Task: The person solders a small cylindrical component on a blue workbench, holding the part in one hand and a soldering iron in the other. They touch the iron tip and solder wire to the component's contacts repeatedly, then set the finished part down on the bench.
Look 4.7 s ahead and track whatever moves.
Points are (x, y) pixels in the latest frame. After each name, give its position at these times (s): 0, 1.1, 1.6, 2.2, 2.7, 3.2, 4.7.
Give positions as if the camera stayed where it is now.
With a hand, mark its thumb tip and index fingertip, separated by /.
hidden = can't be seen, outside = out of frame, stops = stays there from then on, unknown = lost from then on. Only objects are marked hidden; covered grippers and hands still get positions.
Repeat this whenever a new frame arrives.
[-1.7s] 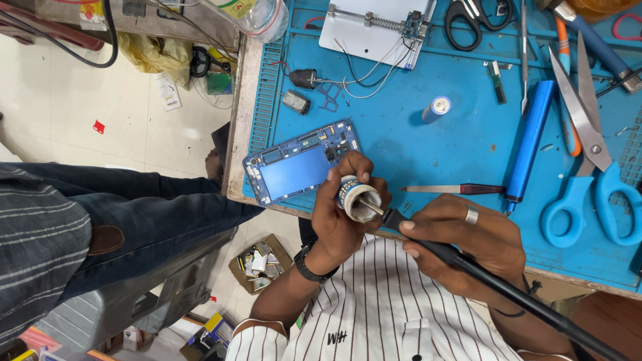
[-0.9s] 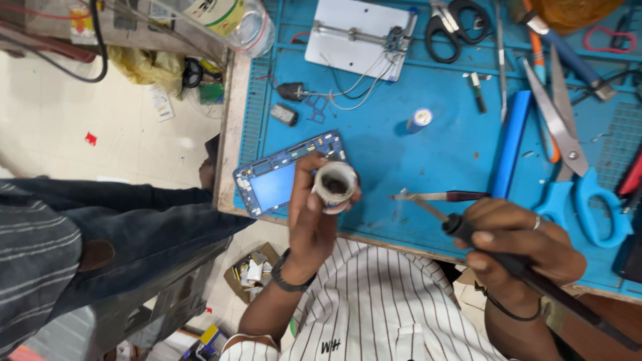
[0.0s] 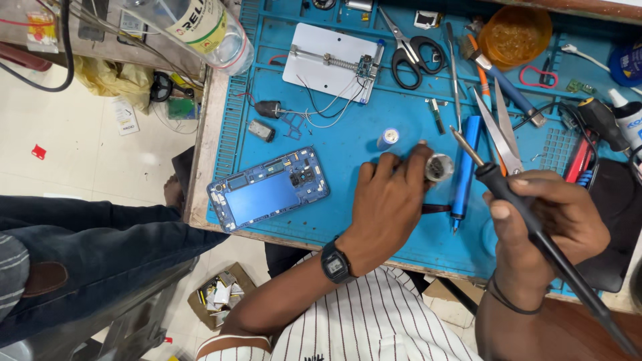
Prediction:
black soldering iron: (538, 237) (468, 223) (467, 224) (486, 217) (491, 208) stops
white solder wire spool: (437, 167) (425, 162) stops
left hand: (428, 181)/(426, 146) (380, 146)/(378, 122) (384, 147)/(383, 123) (384, 153)/(386, 129) (382, 155)/(386, 129) stops
right hand: (495, 197)/(516, 188) (419, 196)/(426, 169) (426, 198)/(430, 172) (435, 194)/(447, 169) (437, 186)/(454, 167) (436, 183)/(454, 163) (441, 190)/(459, 169)

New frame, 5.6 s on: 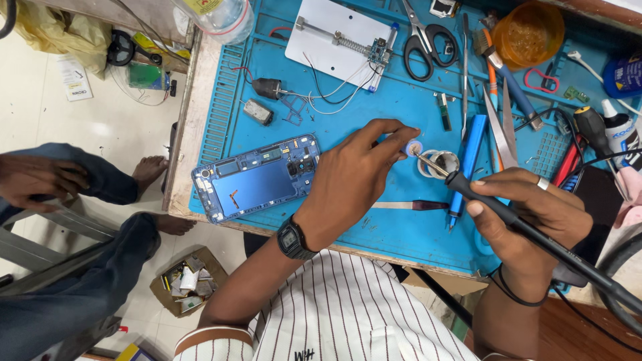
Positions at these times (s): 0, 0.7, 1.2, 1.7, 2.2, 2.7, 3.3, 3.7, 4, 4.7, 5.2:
black soldering iron: (517, 223) (521, 224) (513, 221) (508, 220) (494, 225) (495, 225) (496, 225) (488, 229) (488, 231) (509, 216) (514, 217)
left hand: (399, 158)/(416, 131) (397, 156)/(413, 128) (393, 157)/(411, 130) (392, 154)/(409, 129) (392, 152)/(408, 127) (394, 152)/(408, 126) (395, 153)/(410, 126) (394, 155)/(409, 125) (395, 155)/(409, 128) (377, 158)/(410, 128) (378, 159)/(413, 130)
right hand: (466, 198)/(483, 179) (467, 198)/(486, 182) (463, 196)/(479, 181) (460, 195)/(478, 176) (452, 200)/(467, 181) (452, 200)/(465, 180) (451, 199)/(467, 181) (445, 202)/(460, 183) (445, 205)/(461, 187) (461, 198)/(475, 177) (466, 197)/(475, 181)

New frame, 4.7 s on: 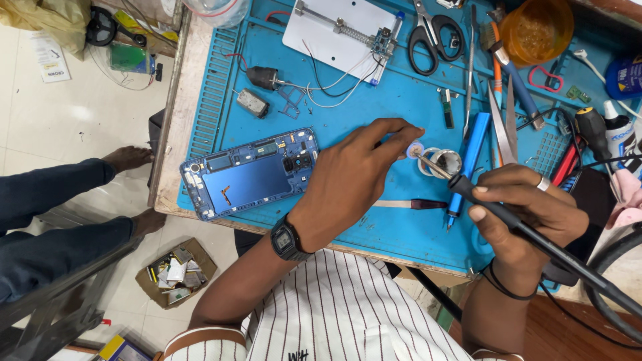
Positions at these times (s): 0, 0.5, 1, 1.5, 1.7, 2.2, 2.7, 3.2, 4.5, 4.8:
black soldering iron: (520, 226) (525, 227) (517, 229) (511, 230) (510, 229) (511, 229) (501, 230) (500, 232) (508, 235) (508, 235)
left hand: (380, 159)/(418, 129) (382, 160)/(421, 131) (389, 158)/(418, 129) (389, 159)/(419, 128) (392, 157)/(420, 127) (395, 156)/(418, 126) (397, 155)/(417, 124) (399, 154)/(420, 126) (389, 157)/(421, 126) (388, 158)/(421, 127)

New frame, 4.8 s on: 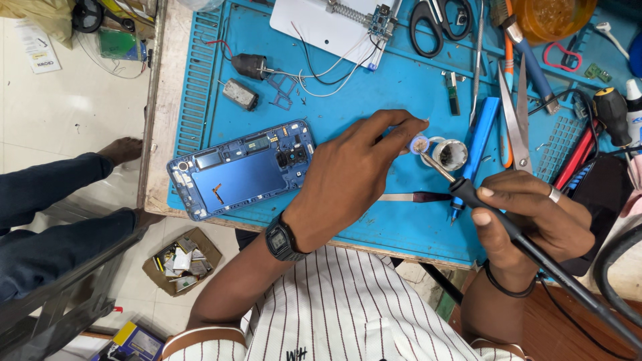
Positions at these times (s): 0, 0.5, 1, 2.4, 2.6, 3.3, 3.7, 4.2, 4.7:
black soldering iron: (516, 238) (533, 234) (537, 226) (519, 229) (513, 234) (501, 226) (495, 196) (489, 190) (488, 196)
lavender cylindrical battery: (417, 144) (417, 145) (417, 146) (413, 139) (411, 139) (412, 131) (409, 106) (409, 91) (409, 86)
left hand: (386, 154)/(422, 121) (388, 153)/(421, 122) (388, 153)/(422, 122) (406, 153)/(414, 119) (403, 152)/(413, 121) (398, 143)/(413, 111) (397, 123)/(412, 92) (401, 108)/(410, 79) (400, 104)/(410, 75)
right hand: (475, 204)/(490, 189) (496, 200)/(504, 188) (505, 191)/(505, 180) (485, 196)/(498, 185) (476, 199)/(489, 188) (470, 188)/(485, 180) (463, 169)/(473, 161) (460, 184)/(469, 163) (462, 191)/(465, 168)

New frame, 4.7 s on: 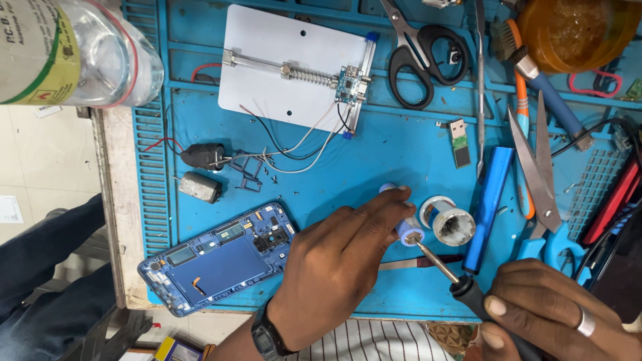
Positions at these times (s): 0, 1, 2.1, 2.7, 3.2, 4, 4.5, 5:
black soldering iron: (522, 341) (521, 339) (515, 351) (521, 357) stops
left hand: (391, 236)/(400, 207) (390, 231)/(401, 202) (375, 241)/(409, 210) stops
right hand: (485, 319)/(487, 294) (486, 331)/(488, 299) (471, 322)/(486, 315) (479, 325)/(496, 316) (477, 325)/(493, 318) (485, 330)/(500, 313) (478, 325)/(495, 316) (483, 326)/(499, 311)

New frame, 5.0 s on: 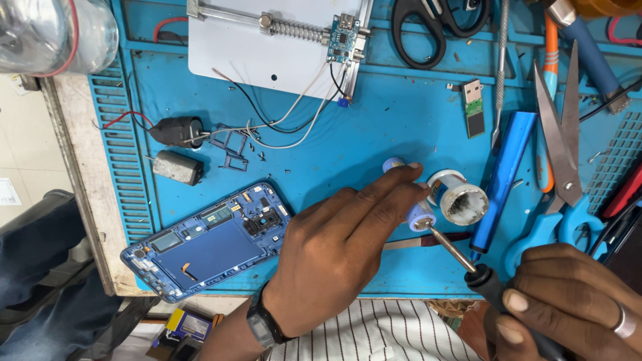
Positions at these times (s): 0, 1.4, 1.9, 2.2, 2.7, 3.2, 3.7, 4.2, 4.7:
black soldering iron: (536, 336) (606, 336) (625, 308) (617, 302) (607, 303) (596, 324) (548, 359) (541, 360) (548, 355)
lavender cylindrical battery: (409, 195) (424, 217) (421, 227) (421, 230) (418, 230) (419, 228) (423, 225) stops
left hand: (375, 218)/(418, 183) (402, 230)/(416, 192) (404, 239)/(417, 201) (402, 240)/(418, 206) (402, 241)/(414, 205) (397, 237)/(414, 202) (405, 238)/(418, 200) (402, 237)/(418, 200) (396, 237)/(418, 200)
right hand: (496, 304)/(515, 289) (593, 331)/(577, 299) (598, 301)/(599, 274) (587, 286)/(579, 266) (568, 280)/(563, 265) (547, 288)/(570, 272) (485, 313)/(510, 309) (486, 326)/(498, 313) (489, 309)/(514, 312)

